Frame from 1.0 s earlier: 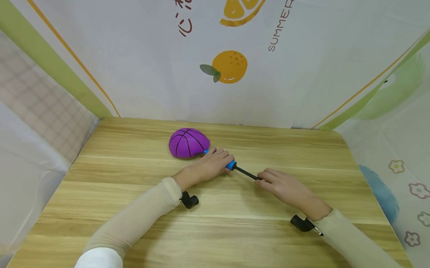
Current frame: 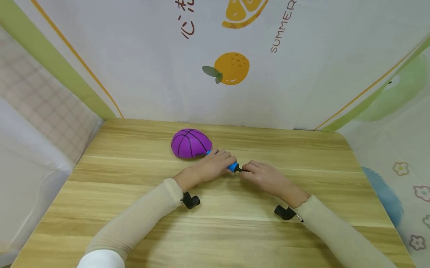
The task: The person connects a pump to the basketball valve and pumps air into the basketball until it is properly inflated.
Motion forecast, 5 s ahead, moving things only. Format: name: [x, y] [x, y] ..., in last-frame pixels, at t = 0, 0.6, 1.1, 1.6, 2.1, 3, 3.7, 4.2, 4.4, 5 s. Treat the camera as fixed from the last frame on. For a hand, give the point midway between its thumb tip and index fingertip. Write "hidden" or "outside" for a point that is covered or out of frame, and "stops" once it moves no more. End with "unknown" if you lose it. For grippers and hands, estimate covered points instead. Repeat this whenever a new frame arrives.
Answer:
right hand: [239, 176] [256, 185] [265, 188] [262, 186] [246, 178] [241, 175] [252, 180] [264, 188] [266, 190] [258, 185]

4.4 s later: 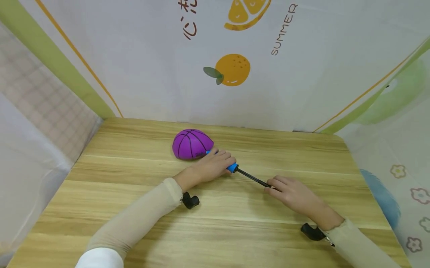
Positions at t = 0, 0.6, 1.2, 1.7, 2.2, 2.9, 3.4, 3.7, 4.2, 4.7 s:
right hand: [266, 191] [258, 186] [239, 174] [243, 175] [259, 184] [261, 185] [243, 176] [237, 173] [242, 176] [255, 182]

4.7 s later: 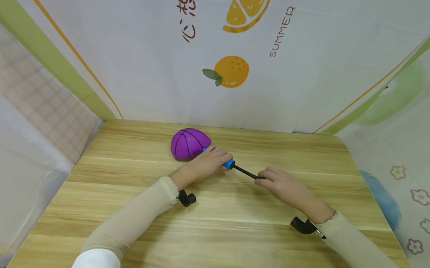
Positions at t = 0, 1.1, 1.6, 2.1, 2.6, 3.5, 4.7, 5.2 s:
right hand: [254, 183] [240, 177] [236, 176] [253, 186] [262, 191] [236, 178] [262, 190] [250, 184]

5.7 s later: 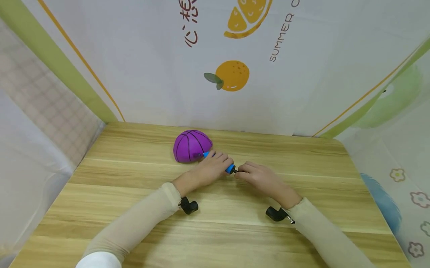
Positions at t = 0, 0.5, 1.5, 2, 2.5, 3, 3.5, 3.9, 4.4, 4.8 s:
right hand: [235, 178] [242, 180] [253, 185] [236, 176] [240, 182] [257, 189] [257, 188] [244, 180] [235, 174] [243, 180]

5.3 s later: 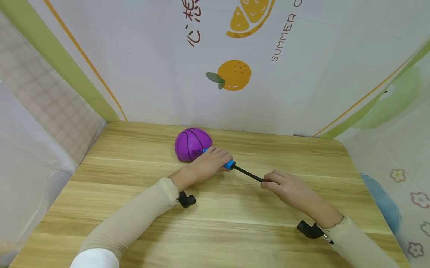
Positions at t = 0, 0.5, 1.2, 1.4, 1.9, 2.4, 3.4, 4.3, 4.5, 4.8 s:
right hand: [261, 187] [255, 184] [237, 174] [240, 176] [257, 186] [259, 186] [237, 174] [258, 187] [259, 188] [250, 181]

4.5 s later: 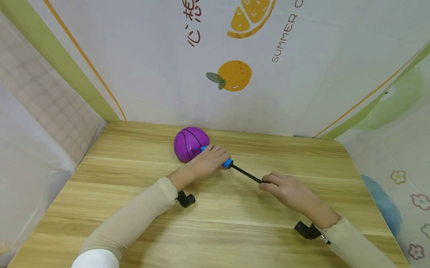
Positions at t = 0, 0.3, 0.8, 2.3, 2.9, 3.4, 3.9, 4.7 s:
right hand: [259, 189] [251, 182] [236, 174] [251, 183] [236, 174] [246, 181] [258, 188] [235, 172]

